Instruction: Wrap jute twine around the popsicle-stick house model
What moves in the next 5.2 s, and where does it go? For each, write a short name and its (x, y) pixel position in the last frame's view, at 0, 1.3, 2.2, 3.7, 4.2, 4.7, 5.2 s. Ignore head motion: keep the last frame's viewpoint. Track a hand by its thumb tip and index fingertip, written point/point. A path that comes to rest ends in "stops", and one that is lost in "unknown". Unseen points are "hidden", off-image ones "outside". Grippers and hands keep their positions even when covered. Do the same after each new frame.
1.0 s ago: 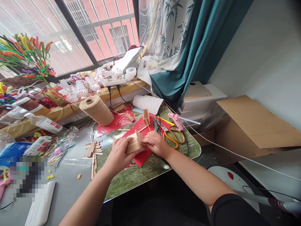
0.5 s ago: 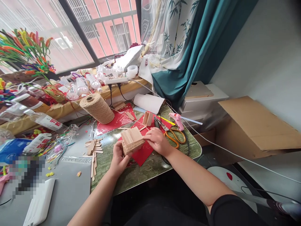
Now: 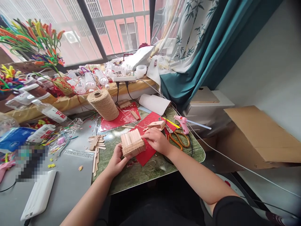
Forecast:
twine-wrapped popsicle-stick house model: (133, 143) (129, 143) (134, 141) (123, 143) (128, 141) stops
left hand: (129, 155)/(127, 145) (129, 149)/(122, 139) (137, 152)/(133, 129) (123, 151)/(110, 135) (134, 144)/(129, 129) (133, 144)/(129, 129) (130, 146)/(122, 129)
right hand: (146, 138)/(140, 139) (142, 145)/(140, 146) (143, 145)/(139, 143) (136, 138)/(133, 137) (136, 141)/(133, 139) (136, 141)/(133, 139) (137, 142)/(129, 137)

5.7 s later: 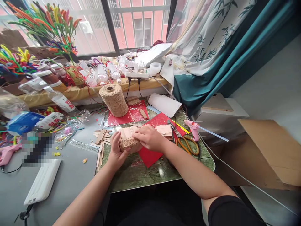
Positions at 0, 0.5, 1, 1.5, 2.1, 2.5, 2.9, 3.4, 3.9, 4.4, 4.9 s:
twine-wrapped popsicle-stick house model: (130, 139) (126, 141) (126, 141) (126, 141) (130, 139) (131, 136) (130, 135) (130, 135) (132, 134) stops
right hand: (139, 139)/(133, 137) (138, 137)/(130, 135) (139, 137)/(137, 138) (139, 138)/(136, 139) (138, 138)/(134, 136) (142, 137)/(136, 133) (140, 139)/(137, 137) (144, 132)/(138, 129) (144, 132)/(139, 130) (142, 130)/(138, 129) (142, 130)/(138, 130)

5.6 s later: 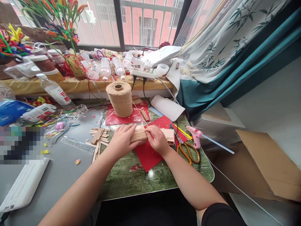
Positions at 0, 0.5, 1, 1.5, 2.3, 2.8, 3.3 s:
left hand: (141, 142)/(138, 124) (140, 141)/(137, 125) (140, 140)/(137, 125) (138, 115)/(135, 103) (121, 96)/(114, 91) (120, 98)/(117, 91) unknown
right hand: (148, 133)/(144, 131) (149, 129)/(146, 129) (148, 134)/(145, 135) (142, 144)/(144, 135) (144, 140)/(146, 138) stops

